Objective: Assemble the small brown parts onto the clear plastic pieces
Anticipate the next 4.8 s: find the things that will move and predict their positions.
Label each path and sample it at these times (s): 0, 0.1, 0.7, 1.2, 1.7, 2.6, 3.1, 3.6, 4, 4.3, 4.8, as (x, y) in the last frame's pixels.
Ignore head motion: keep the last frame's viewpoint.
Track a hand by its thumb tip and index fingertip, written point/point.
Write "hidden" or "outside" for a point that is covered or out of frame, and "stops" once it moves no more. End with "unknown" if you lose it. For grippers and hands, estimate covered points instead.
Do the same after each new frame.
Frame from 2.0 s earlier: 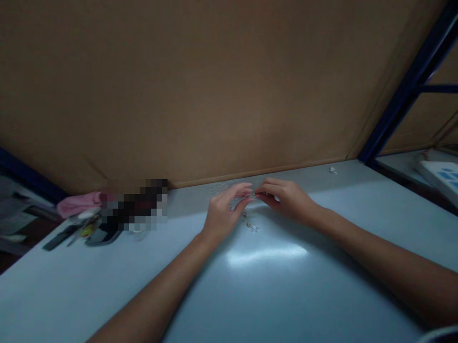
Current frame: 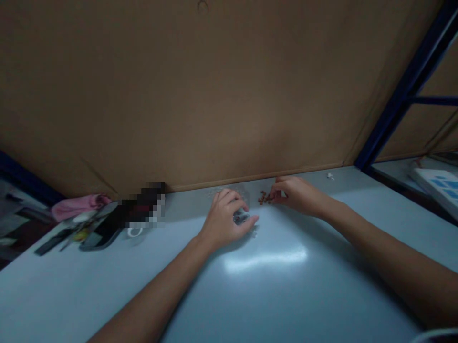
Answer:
left hand: (256, 218)/(248, 213) (256, 221)/(247, 216) (252, 211)/(251, 209) (251, 205)/(255, 196) (251, 202)/(249, 197) (250, 202)/(252, 200) (245, 206)/(246, 204) (244, 207)/(244, 204) (242, 203)/(241, 202) (242, 212)/(236, 212) (246, 222)/(240, 217)
right hand: (275, 200)/(271, 200) (275, 202)/(272, 203) (266, 198)/(261, 199) (258, 210)/(253, 209) (253, 206)/(253, 206) (255, 201)/(254, 202) (267, 194)/(270, 201) (267, 194)/(262, 196) (266, 196)/(263, 198) (266, 202)/(263, 203) (269, 200)/(262, 204)

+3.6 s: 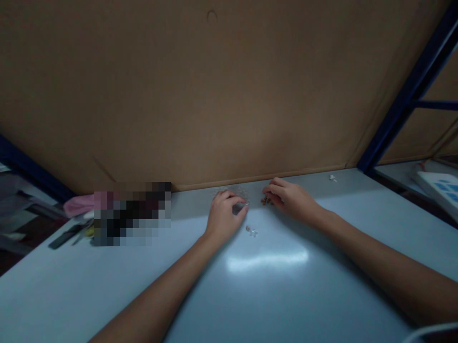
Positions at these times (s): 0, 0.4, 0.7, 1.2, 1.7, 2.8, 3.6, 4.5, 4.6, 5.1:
left hand: (247, 207)/(247, 204) (245, 203)/(245, 202) (245, 212)/(239, 211) (249, 222)/(243, 217) (253, 222)/(249, 217) (264, 220)/(260, 219) (259, 205)/(259, 201) (259, 213)/(255, 203) (258, 211)/(255, 207) (253, 210)/(252, 207)
right hand: (270, 195)/(265, 197) (269, 196)/(266, 198) (269, 202)/(265, 203) (271, 201)/(264, 204) (273, 191)/(270, 189) (271, 197)/(266, 197) (257, 203)/(257, 204) (258, 202)/(260, 205) (256, 204)/(259, 206) (264, 189)/(266, 192)

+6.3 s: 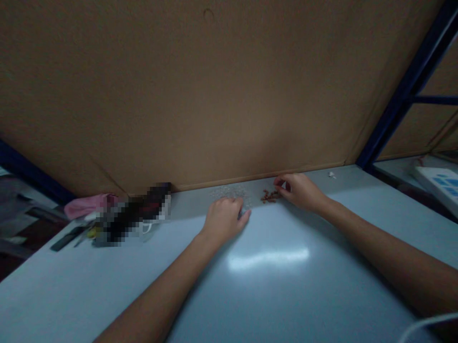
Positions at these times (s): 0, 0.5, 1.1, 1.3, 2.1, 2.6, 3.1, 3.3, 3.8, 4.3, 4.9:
left hand: (248, 212)/(241, 213) (256, 215)/(249, 211) (248, 212)/(247, 212) (248, 210)/(251, 208) (254, 204)/(254, 196) (255, 213)/(258, 204) (255, 214)/(259, 208) (256, 215)/(260, 209) (252, 210)/(254, 203) (242, 207)/(243, 198) (251, 215)/(239, 219)
right hand: (280, 188)/(276, 187) (280, 187)/(273, 187) (278, 191)/(274, 190) (280, 187)/(276, 187) (261, 198)/(262, 202) (275, 185)/(269, 183) (274, 190)/(272, 189) (272, 192)/(270, 191) (274, 188)/(270, 189) stops

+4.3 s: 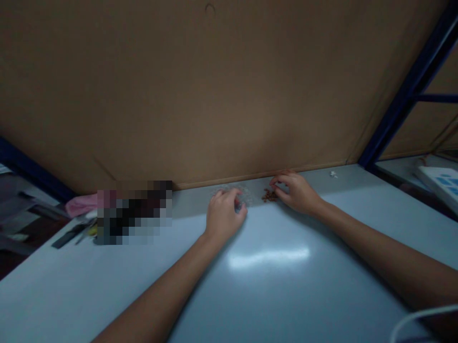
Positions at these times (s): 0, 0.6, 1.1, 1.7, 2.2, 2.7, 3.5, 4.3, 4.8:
left hand: (242, 206)/(243, 197) (252, 214)/(240, 217) (263, 230)/(244, 216) (268, 220)/(253, 206) (261, 214)/(255, 202) (256, 211)/(255, 208) (252, 210)/(252, 205) (250, 202)/(244, 197) (225, 210)/(220, 209)
right hand: (276, 188)/(272, 188) (276, 187)/(271, 188) (269, 195)/(265, 196) (251, 218)/(255, 224) (260, 203)/(260, 208) (279, 185)/(279, 190) (279, 188)/(274, 186) (277, 191)/(274, 191) (278, 183)/(278, 186)

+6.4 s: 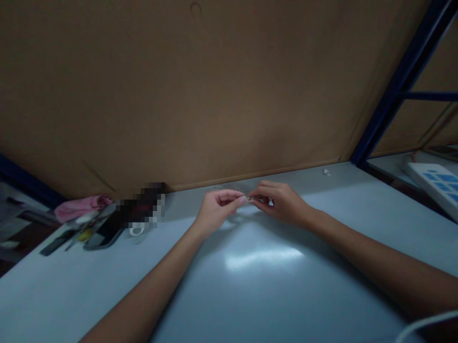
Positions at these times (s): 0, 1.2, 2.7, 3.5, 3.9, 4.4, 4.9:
small clear plastic piece: (245, 199) (246, 200) (233, 193) (247, 212) (246, 213) stops
left hand: (249, 200)/(245, 198) (249, 202)/(247, 202) (235, 192)/(233, 192) (248, 214)/(250, 215) (247, 212)/(249, 216) (224, 198)/(220, 202) (228, 209)/(216, 214)
right hand: (253, 203)/(251, 201) (255, 200)/(252, 203) (263, 188)/(260, 189) (268, 189)/(261, 186) (270, 189)/(262, 185) (272, 189)/(263, 184) (269, 189)/(264, 188)

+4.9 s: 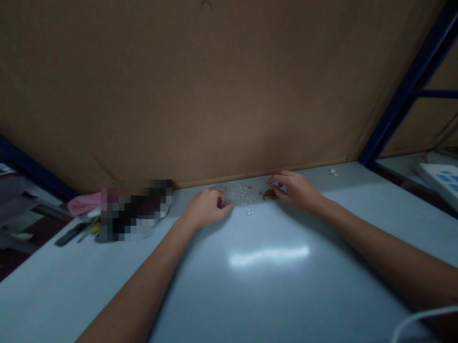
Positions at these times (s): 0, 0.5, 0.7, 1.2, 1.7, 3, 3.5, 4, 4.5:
left hand: (233, 206)/(221, 211) (251, 206)/(243, 205) (257, 210)/(248, 208) (255, 205)/(247, 205) (253, 208)/(248, 208) (253, 211)/(250, 198) (252, 212)/(230, 181) (252, 212)/(232, 185) (240, 204)/(221, 178)
right hand: (274, 187)/(269, 186) (257, 201)/(256, 200) (256, 202)/(257, 204) (257, 200)/(259, 203) (274, 184)/(273, 182) (272, 187)/(266, 183) (251, 185)/(248, 188) (261, 189)/(258, 191) (273, 195)/(272, 176)

